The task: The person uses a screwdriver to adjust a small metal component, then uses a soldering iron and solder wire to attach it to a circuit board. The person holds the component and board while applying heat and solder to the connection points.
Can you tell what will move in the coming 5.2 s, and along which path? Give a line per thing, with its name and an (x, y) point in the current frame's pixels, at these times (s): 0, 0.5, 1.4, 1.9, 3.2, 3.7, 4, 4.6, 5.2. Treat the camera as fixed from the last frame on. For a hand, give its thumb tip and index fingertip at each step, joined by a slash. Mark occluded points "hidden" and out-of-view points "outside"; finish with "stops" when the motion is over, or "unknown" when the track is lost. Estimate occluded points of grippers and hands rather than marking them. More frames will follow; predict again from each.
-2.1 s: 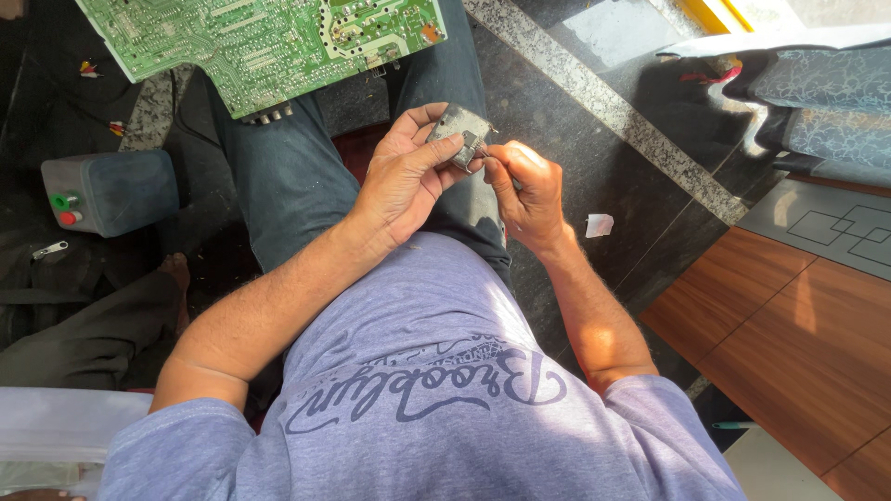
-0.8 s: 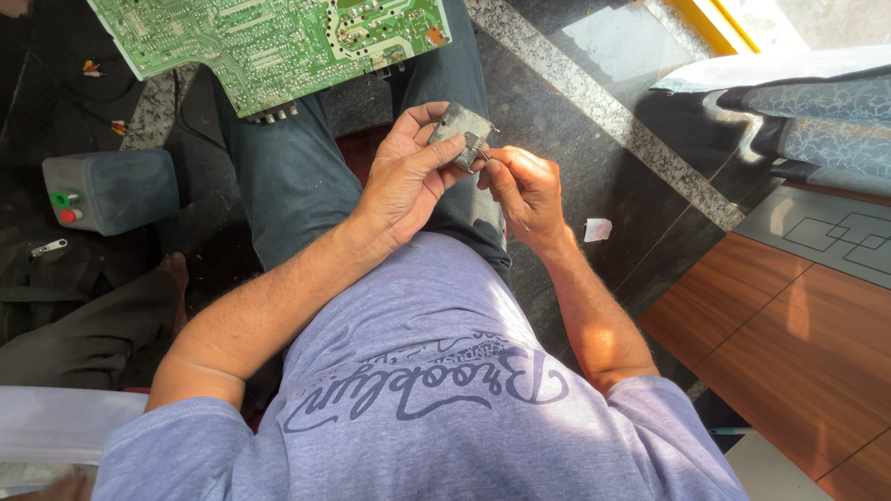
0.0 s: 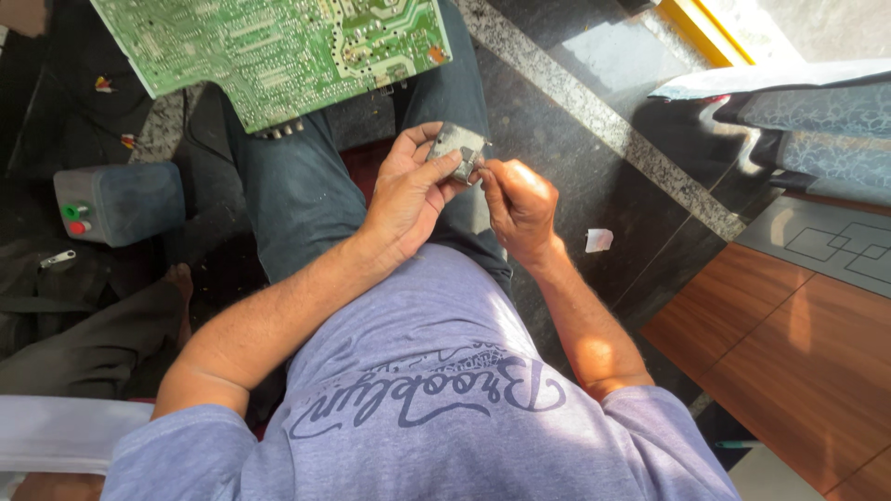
small metal heatsink with transistor: (458, 150) (432, 105) (399, 11) outside outside outside outside (479, 42) (476, 52)
round yellow flux tin: hidden hidden outside outside (407, 31) (412, 17) (417, 28) (465, 120) (464, 129)
white and blue solder wire spool: hidden hidden outside outside outside outside outside (525, 148) (521, 171)
left hand: (451, 156)/(443, 127) (425, 112)/(417, 74) (391, 18)/(388, 6) outside outside outside outside (472, 55)/(477, 34) (466, 63)/(473, 46)
right hand: (481, 171)/(479, 169) (532, 85)/(532, 79) outside outside outside outside outside (529, 107)/(530, 93) (519, 128)/(522, 121)

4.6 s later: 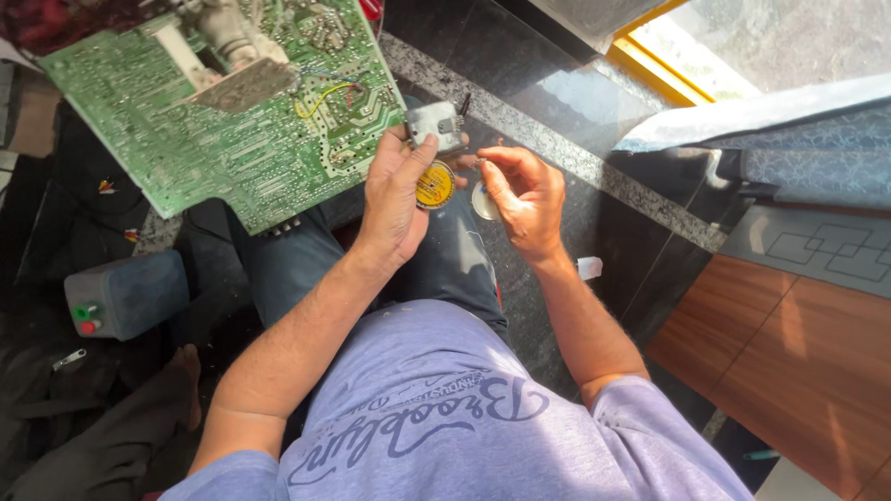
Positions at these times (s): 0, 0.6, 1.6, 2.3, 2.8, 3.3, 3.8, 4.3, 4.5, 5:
small metal heatsink with transistor: (434, 127) (433, 135) (448, 142) (460, 144) (469, 135) (465, 133) (465, 141) (483, 137) (497, 142) (441, 116)
round yellow flux tin: (433, 184) (433, 191) (443, 197) (449, 199) (459, 193) (460, 194) (462, 199) (451, 189) (447, 186) (437, 176)
white and blue solder wire spool: (486, 200) (485, 220) (494, 221) (499, 229) (488, 238) (485, 244) (484, 238) (484, 232) (496, 236) (510, 239)
left hand: (430, 138)/(432, 120) (425, 145)/(430, 129) (460, 171)/(444, 139) (474, 181)/(455, 140) (444, 138)/(460, 134) (439, 142)/(458, 137) (443, 149)/(457, 145) (461, 152)/(468, 139) (472, 154)/(478, 142) (429, 123)/(434, 121)
right hand: (484, 168)/(483, 157) (477, 187)/(479, 181) (492, 184)/(489, 178) (494, 199)/(495, 188) (485, 205)/(486, 194) (483, 221)/(473, 202) (470, 209)/(474, 201) (475, 204)/(474, 199) (478, 203)/(470, 203) (504, 202)/(501, 201)

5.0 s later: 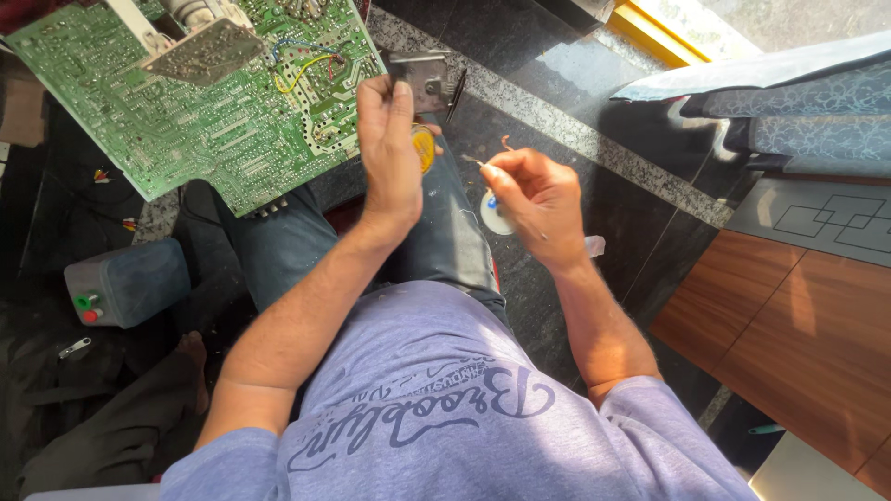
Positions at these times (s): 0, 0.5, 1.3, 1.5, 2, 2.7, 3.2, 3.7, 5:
small metal heatsink with transistor: (420, 84) (466, 115) (461, 120) (463, 119) (463, 120) (345, 176) (84, 194) (253, 236) (167, 212)
round yellow flux tin: (422, 149) (445, 175) (427, 166) (434, 170) (436, 174) (331, 234) (117, 253) (192, 246) (160, 109)
white and blue solder wire spool: (498, 212) (500, 176) (496, 182) (497, 189) (500, 178) outside hidden hidden hidden
left hand: (408, 90)/(415, 89) (450, 123)/(440, 127) (452, 128)/(441, 138) (452, 129)/(438, 136) (451, 130)/(438, 138) (327, 187)/(322, 185) (73, 209)/(78, 210) (221, 233)/(222, 232) (122, 78)/(127, 68)
right hand: (490, 172)/(487, 172) (509, 134)/(514, 131) (504, 139)/(511, 141) (503, 143)/(505, 143) (510, 129)/(512, 133) outside outside (288, 215)/(276, 191) (174, 202)/(187, 180)

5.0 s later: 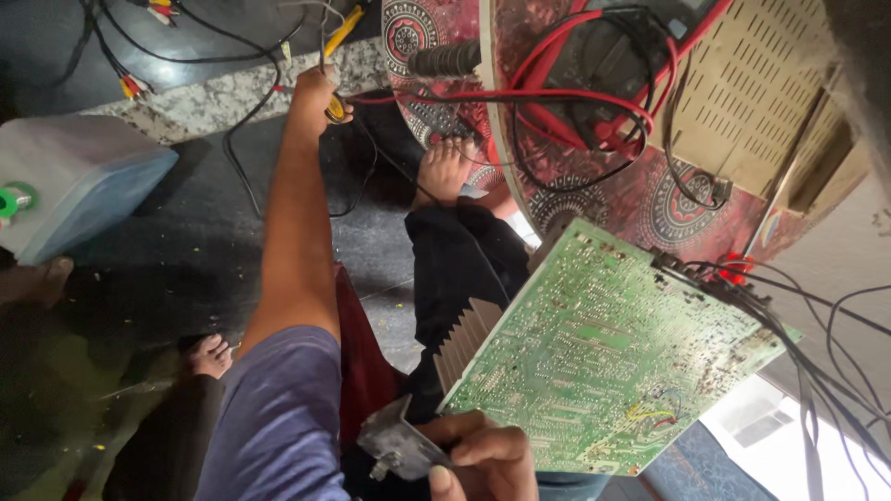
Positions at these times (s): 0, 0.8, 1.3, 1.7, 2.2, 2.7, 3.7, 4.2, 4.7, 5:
small metal heatsink with transistor: (400, 441) (353, 435) outside outside outside outside outside stops
round yellow flux tin: (338, 109) (261, 254) (190, 395) (132, 466) outside outside outside stops
yellow-handled soldering iron: (343, 31) (289, 109) (228, 198) (287, 203) outside outside outside stops
left hand: (338, 50)/(351, 43) (273, 186)/(271, 179) (200, 324)/(187, 302) (100, 413)/(84, 389) outside outside outside stops
right hand: (436, 463)/(464, 445) (386, 428)/(371, 412) (283, 321)/(272, 271) (307, 317)/(276, 299) outside outside outside outside outside outside

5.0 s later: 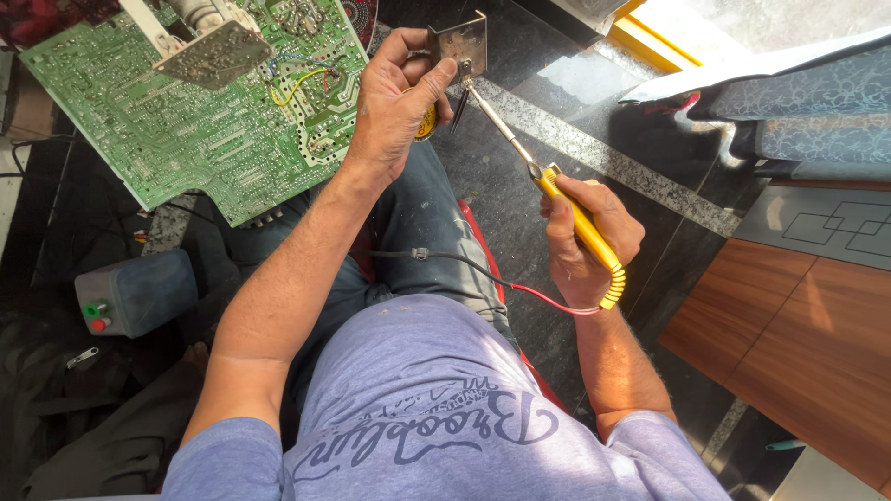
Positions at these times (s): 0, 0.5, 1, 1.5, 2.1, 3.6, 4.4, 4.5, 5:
small metal heatsink with transistor: (461, 50) (461, 48) (462, 47) (455, 41) (428, 26) (364, 61) (420, 46) (427, 46) (470, 71)
round yellow flux tin: (423, 121) (425, 119) (426, 121) (422, 118) (429, 111) outside hidden hidden hidden
yellow-handled soldering iron: (571, 212) (571, 212) (572, 214) (573, 213) (595, 188) outside (568, 137) (554, 139) (537, 129)
left hand: (451, 65)/(445, 48) (451, 64)/(445, 48) (452, 66)/(448, 50) (442, 57)/(438, 45) (424, 42)/(434, 41) (363, 87)/(350, 45) (415, 69)/(401, 36) (425, 69)/(409, 43) (464, 87)/(457, 65)
right hand: (554, 197)/(559, 177) (555, 195)/(560, 178) (554, 198)/(559, 180) (555, 198)/(560, 180) (567, 175)/(581, 141) outside (599, 107)/(567, 119) (575, 102)/(549, 124) (553, 89)/(533, 108)

